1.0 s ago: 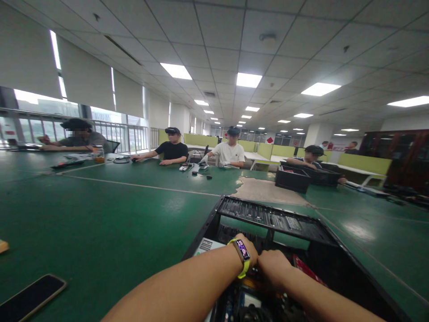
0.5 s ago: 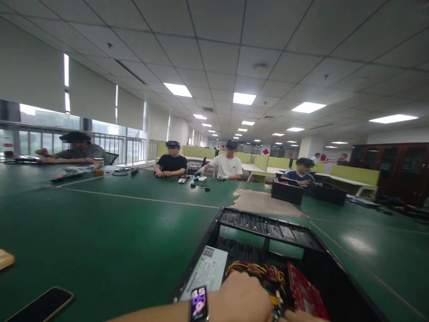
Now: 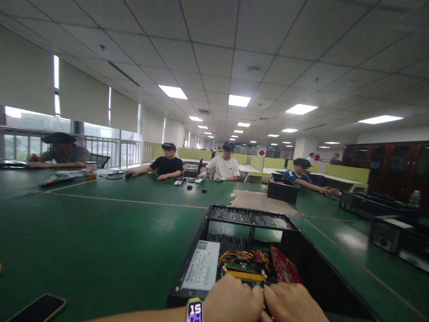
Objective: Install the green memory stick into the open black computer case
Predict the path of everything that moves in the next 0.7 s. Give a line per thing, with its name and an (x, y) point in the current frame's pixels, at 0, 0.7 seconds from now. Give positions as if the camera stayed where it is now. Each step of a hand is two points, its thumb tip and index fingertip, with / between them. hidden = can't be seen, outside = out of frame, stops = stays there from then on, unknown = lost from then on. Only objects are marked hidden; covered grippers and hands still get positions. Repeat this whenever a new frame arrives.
open black computer case with silver power supply: (251, 267) (238, 227)
left hand: (257, 308)/(252, 306) (233, 239)/(228, 232)
right hand: (262, 311)/(269, 308) (234, 230)/(238, 234)

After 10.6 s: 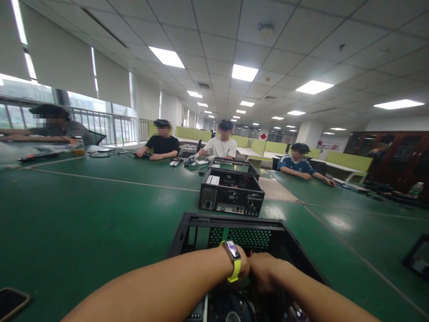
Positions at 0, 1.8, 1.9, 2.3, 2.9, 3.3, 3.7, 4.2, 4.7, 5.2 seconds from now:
open black computer case with mesh front: (245, 273) hidden (238, 254) (229, 227) (231, 215) stops
green memory stick: hidden hidden (255, 283) (238, 235) (238, 212) (239, 210) (238, 209) (238, 206) (237, 207) (242, 208)

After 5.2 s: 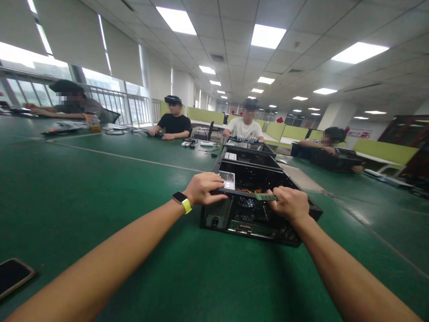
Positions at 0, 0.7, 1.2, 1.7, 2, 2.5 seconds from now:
open black computer case with mesh front: (256, 204) (259, 214) (271, 256) (288, 316) (283, 295) (277, 280)
green memory stick: (266, 197) (268, 208) (291, 264) outside outside outside
left hand: (227, 201)/(227, 190) (225, 209)/(226, 197) (217, 263)/(219, 239) outside/(229, 312) outside/(246, 286) (239, 310)/(241, 283)
right hand: (269, 194)/(277, 201) (271, 200)/(279, 208) (292, 242)/(301, 256) outside (308, 307)/outside (299, 278)/(303, 298)

